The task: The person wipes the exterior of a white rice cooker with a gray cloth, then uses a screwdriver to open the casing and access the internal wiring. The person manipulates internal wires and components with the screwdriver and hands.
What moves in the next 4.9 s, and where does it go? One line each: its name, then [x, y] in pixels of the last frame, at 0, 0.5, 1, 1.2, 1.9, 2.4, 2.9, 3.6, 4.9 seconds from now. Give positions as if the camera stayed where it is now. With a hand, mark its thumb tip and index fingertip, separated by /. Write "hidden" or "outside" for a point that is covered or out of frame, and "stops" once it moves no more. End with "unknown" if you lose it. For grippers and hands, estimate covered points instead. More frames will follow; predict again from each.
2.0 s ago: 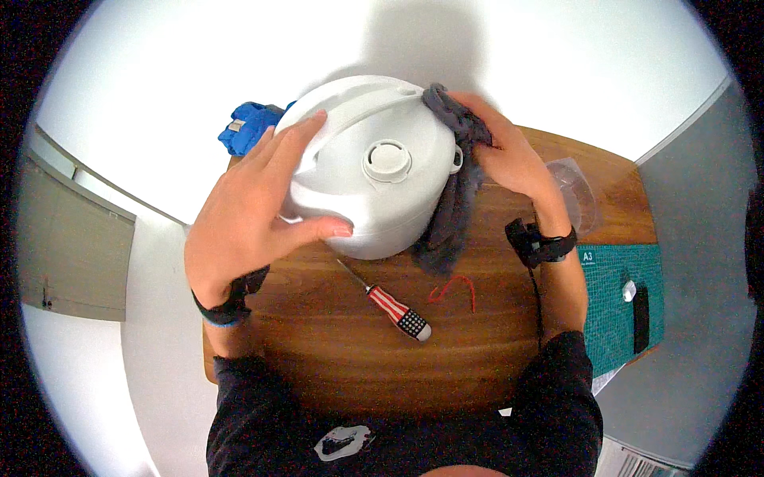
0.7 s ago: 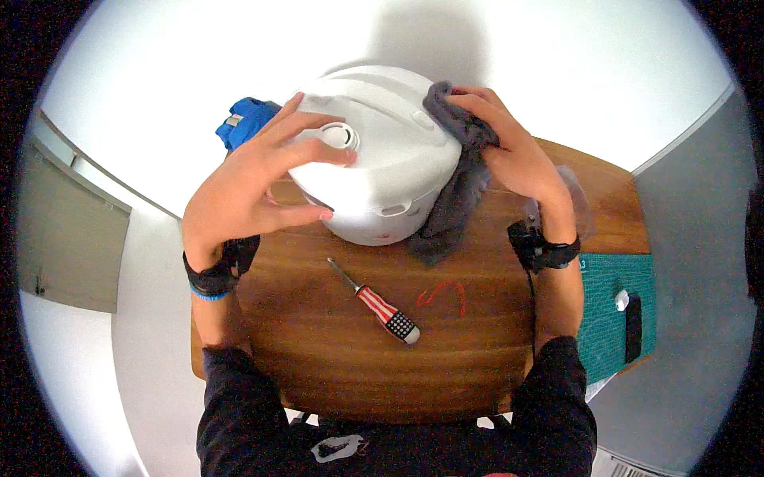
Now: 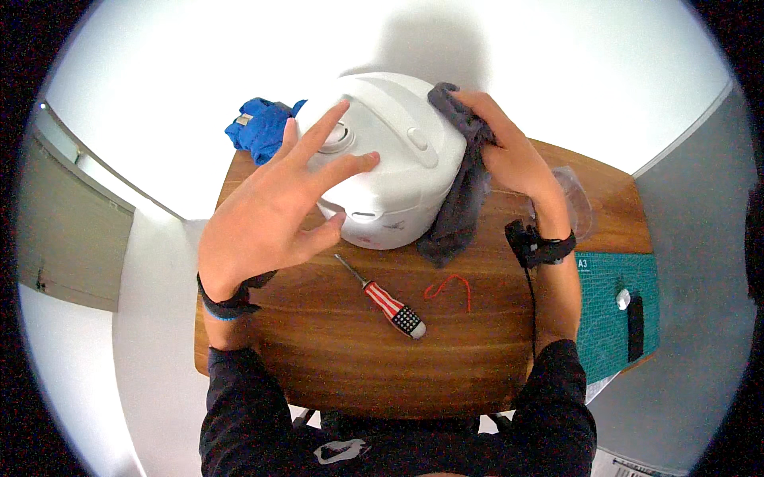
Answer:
white rice cooker: [384, 160] [385, 153] [383, 146] [384, 146] [390, 147] [399, 152] [403, 150] [411, 155] [391, 170]
gray cloth: [462, 176] [462, 177] [443, 175] [445, 174] [455, 173] [467, 172] [475, 168] [483, 165] [481, 191]
left hand: [331, 220]/[371, 159] [349, 202]/[344, 144] [350, 193]/[359, 125] [383, 188]/[357, 117] [373, 181]/[374, 118] [364, 186]/[363, 137] [366, 184]/[371, 124] [355, 181]/[371, 107] [292, 141]/[325, 101]
right hand: [483, 146]/[446, 100] [492, 154]/[440, 120] [467, 159]/[417, 135] [469, 153]/[425, 116] [483, 146]/[434, 111] [492, 139]/[442, 107] [497, 148]/[449, 107] [508, 144]/[462, 111] [505, 164]/[463, 149]

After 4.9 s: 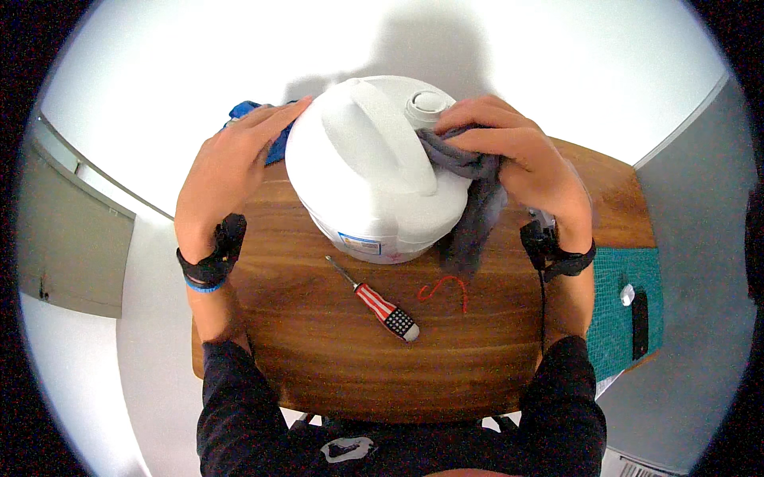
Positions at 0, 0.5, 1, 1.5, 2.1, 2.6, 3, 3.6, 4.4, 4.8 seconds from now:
white rice cooker: [377, 168] [386, 167] [382, 168] [381, 167] [392, 153] [384, 153] [389, 157] [396, 173] [380, 134] [380, 133]
gray cloth: [473, 187] [477, 167] [474, 186] [463, 180] [488, 149] [464, 159] [472, 155] [462, 115] [430, 176] [441, 168]
left hand: [277, 143]/[309, 100] [327, 232]/[357, 139] [327, 237]/[352, 144] [341, 245]/[354, 146] [394, 220]/[414, 129] [353, 200]/[366, 99] [339, 212]/[355, 138] [353, 238]/[366, 137] [345, 168]/[364, 115] [352, 170]/[342, 104]
right hand: [498, 157]/[452, 143] [490, 143]/[449, 123] [495, 170]/[466, 159] [487, 152]/[445, 121] [510, 128]/[489, 83] [489, 157]/[454, 117] [496, 130]/[460, 96] [495, 133]/[456, 110] [464, 166]/[429, 149] [471, 144]/[449, 112]

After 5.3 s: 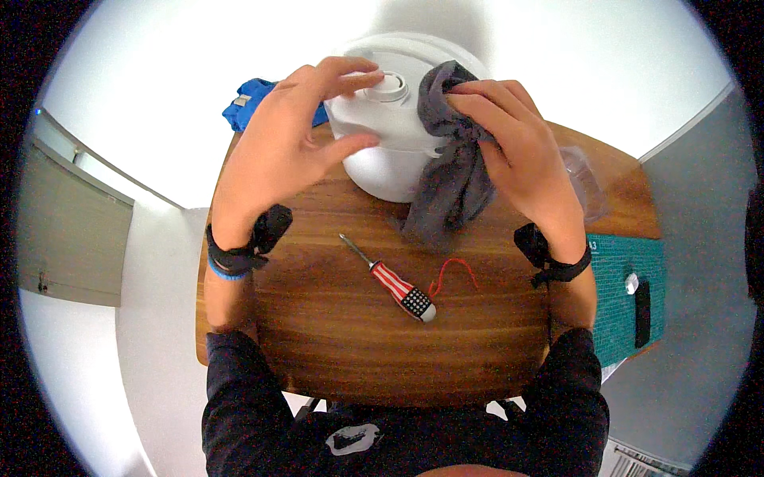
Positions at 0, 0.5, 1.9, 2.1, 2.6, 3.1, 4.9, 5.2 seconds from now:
white rice cooker: [396, 117] [385, 117] [370, 128] [375, 123] [383, 122] [404, 118] [365, 127] [356, 125]
gray cloth: [451, 155] [444, 158] [398, 78] [431, 101] [397, 64] [463, 167] [450, 130] [424, 100]
left hand: [377, 143]/[371, 72] [378, 136]/[361, 59] [367, 163]/[363, 110] [368, 170]/[367, 105] [363, 174]/[359, 114] [355, 166]/[354, 115] [293, 140]/[309, 90] [289, 133]/[289, 108]
right hand: [476, 127]/[449, 100] [419, 96]/[386, 79] [405, 92]/[381, 47] [454, 98]/[418, 57] [428, 70]/[403, 56] [456, 176]/[482, 139] [451, 113]/[448, 88] [435, 109]/[421, 71]

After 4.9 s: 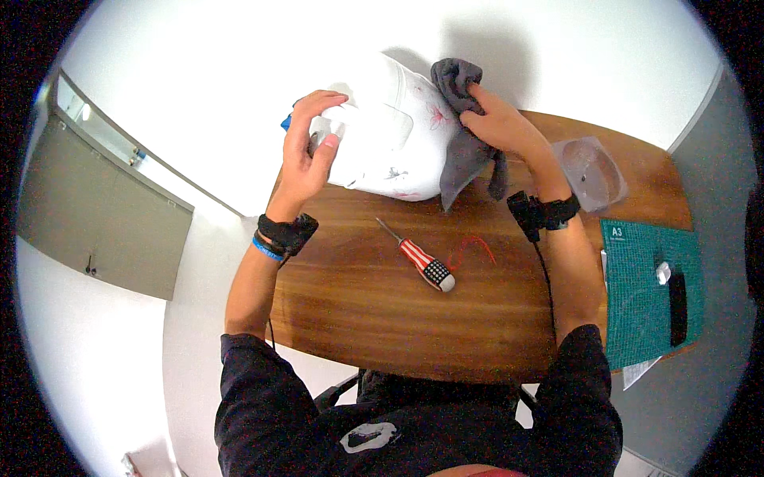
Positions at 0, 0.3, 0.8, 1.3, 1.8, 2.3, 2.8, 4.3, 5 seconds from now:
white rice cooker: [388, 129] [380, 127] [391, 126] [411, 116] [422, 110] [409, 114] [419, 114] [431, 109] [445, 107]
gray cloth: [463, 129] [432, 104] [434, 99] [453, 96] [468, 98] [423, 106] [477, 110] [461, 98] [495, 120]
left hand: [331, 138]/[340, 102] [330, 135]/[329, 117] [352, 146]/[337, 138] [364, 117]/[348, 122] [410, 117]/[383, 71] [399, 146]/[379, 67] [384, 91]/[370, 75] [413, 119]/[396, 69] [426, 145]/[397, 60]
right hand: [460, 113]/[458, 94] [441, 110]/[427, 81] [451, 116]/[427, 85] [463, 122]/[447, 88] [479, 113]/[468, 83] [442, 121]/[416, 110] [477, 115]/[478, 71] [469, 123]/[458, 81] [491, 121]/[496, 76]

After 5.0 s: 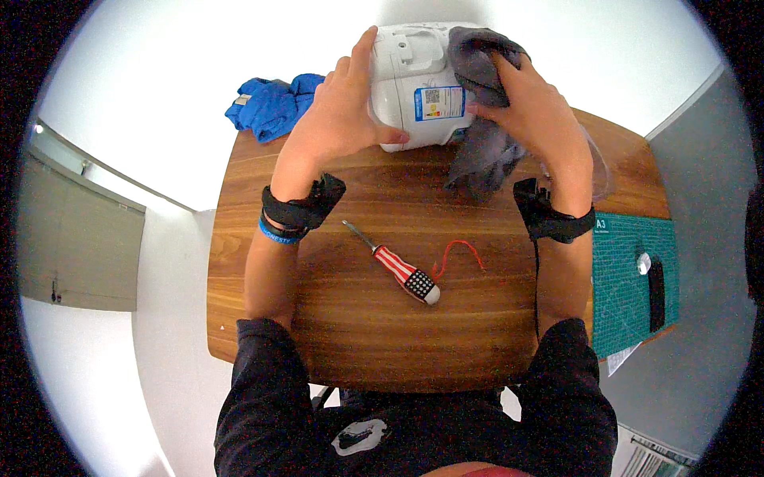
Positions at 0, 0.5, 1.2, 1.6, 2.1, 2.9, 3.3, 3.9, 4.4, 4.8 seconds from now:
white rice cooker: [427, 88] [423, 92] [422, 93] [423, 94] [427, 92] [429, 88] [438, 86] [430, 89] [420, 90] [394, 92]
gray cloth: [485, 105] [423, 75] [443, 90] [437, 88] [451, 91] [470, 140] [472, 164] [434, 107] [496, 104] [489, 130]
left hand: [403, 133]/[371, 31] [410, 143]/[389, 44] [416, 128]/[386, 51] [413, 135]/[390, 57] [412, 132]/[386, 53] [408, 135]/[384, 57] [401, 132]/[379, 56] [400, 133]/[380, 58] [381, 113]/[357, 59] [358, 97]/[320, 59]
right hand: [480, 106]/[489, 55] [435, 95]/[423, 56] [448, 102]/[438, 48] [440, 113]/[435, 49] [457, 100]/[444, 49] [476, 135]/[454, 98] [461, 156]/[453, 123] [434, 99]/[438, 51] [494, 74]/[502, 40] [469, 116]/[471, 91]

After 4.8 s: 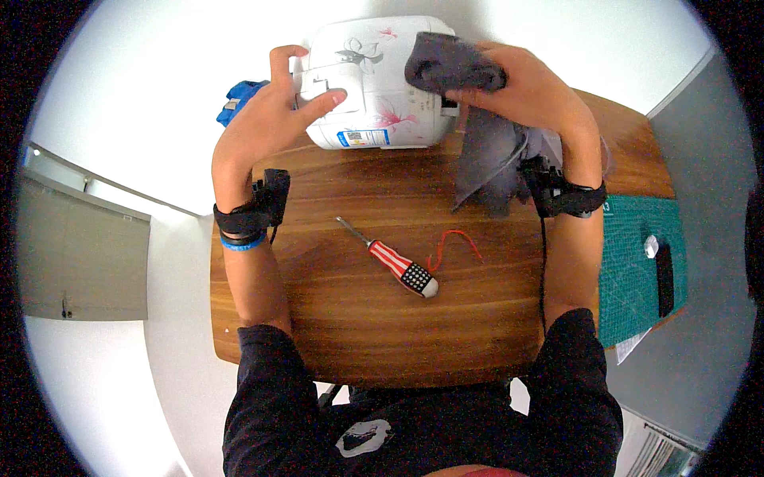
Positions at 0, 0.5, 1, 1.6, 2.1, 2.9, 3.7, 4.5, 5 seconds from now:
gray cloth: [480, 114] [388, 68] [504, 103] [489, 147] [480, 141] [478, 145] [481, 151] [483, 167] [482, 163]
left hand: [340, 91]/[301, 57] [338, 132]/[314, 76] [343, 114]/[306, 80] [338, 117]/[295, 78] [345, 106]/[301, 83] [343, 115]/[291, 92] [340, 119]/[289, 85] [334, 127]/[282, 89] [331, 134]/[281, 95]
right hand: [457, 101]/[459, 76] [356, 120]/[340, 87] [478, 69]/[476, 48] [449, 123]/[474, 102] [452, 88]/[470, 76] [451, 95]/[465, 73] [443, 99]/[463, 84] [443, 138]/[455, 118] [436, 131]/[462, 115]

